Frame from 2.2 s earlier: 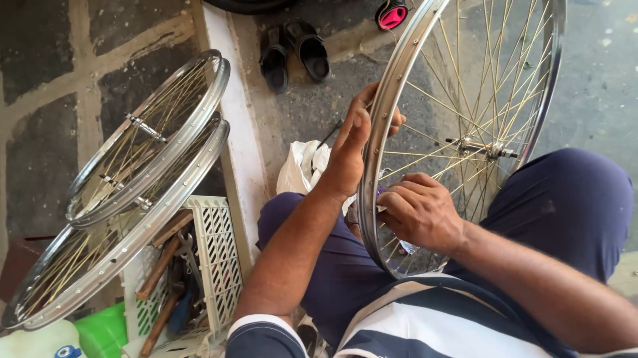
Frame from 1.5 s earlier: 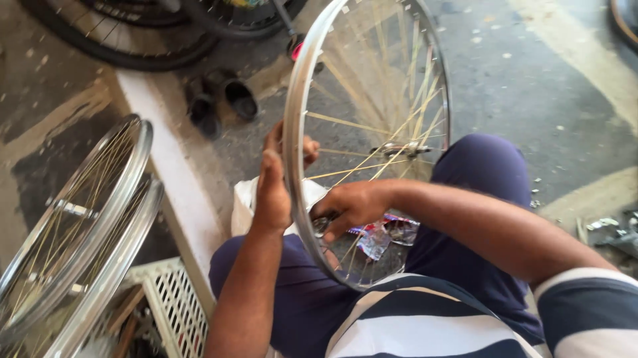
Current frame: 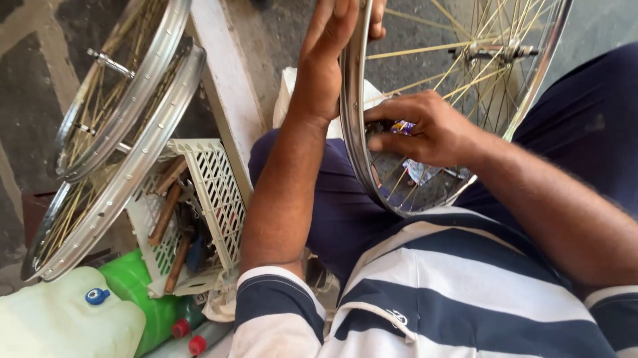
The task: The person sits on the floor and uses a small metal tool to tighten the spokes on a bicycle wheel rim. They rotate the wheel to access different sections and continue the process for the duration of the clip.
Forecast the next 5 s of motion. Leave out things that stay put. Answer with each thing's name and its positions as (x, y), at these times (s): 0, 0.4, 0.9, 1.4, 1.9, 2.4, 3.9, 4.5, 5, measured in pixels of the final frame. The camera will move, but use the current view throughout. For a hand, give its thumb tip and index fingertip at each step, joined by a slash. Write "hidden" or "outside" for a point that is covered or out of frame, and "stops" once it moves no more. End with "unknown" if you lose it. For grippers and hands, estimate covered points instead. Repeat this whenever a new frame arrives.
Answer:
chrome bicycle wheel with gold spokes: (483, 53) (479, 53) (484, 51) (501, 40) (498, 44) (500, 43) (485, 50) (501, 54) (501, 55)
small round metal spoke wrench: (375, 130) (373, 133) (377, 139) (375, 133) (373, 137) (370, 142) (373, 143) (374, 137) (374, 147)
left hand: (343, 9)/(371, 4) (339, 17)/(367, 24) (346, 9)/outside outside (295, 5)/outside (287, 4)/outside (286, 13)/outside (293, 17)/outside (384, 23)/outside
right hand: (376, 146)/(370, 124) (381, 154)/(386, 128) (374, 139)/(376, 127) (371, 134)/(371, 117) (366, 146)/(373, 141) (368, 152)/(371, 135) (369, 157)/(374, 139) (383, 159)/(373, 146) (386, 151)/(375, 140)

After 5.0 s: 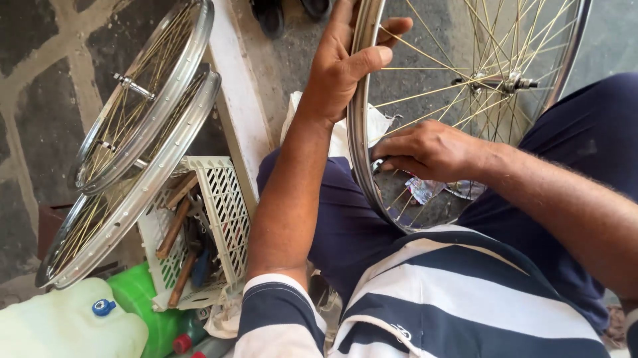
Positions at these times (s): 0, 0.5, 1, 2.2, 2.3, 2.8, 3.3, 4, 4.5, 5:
chrome bicycle wheel with gold spokes: (488, 84) (483, 73) (496, 67) (476, 69) (472, 70) (481, 69) (483, 67) (501, 64) (507, 59) (497, 69)
small round metal spoke wrench: (377, 164) (375, 163) (380, 160) (373, 136) (368, 132) (373, 136) (373, 143) hidden hidden (382, 156)
left hand: (384, 55)/outside (381, 61)/outside (388, 62)/outside (380, 72)/outside (379, 71)/outside (382, 69)/outside (377, 69)/outside (377, 77)/(370, 9) (389, 75)/(383, 4) (400, 80)/(387, 1)
right hand: (388, 168)/(377, 158) (393, 159)/(391, 161) (393, 161)/(394, 156) (379, 137)/(372, 125) (382, 149)/(373, 132) (384, 144)/(366, 123) (374, 159)/(382, 142) (365, 166)/(367, 148) (374, 157)/(379, 145) (382, 172)/(382, 152)

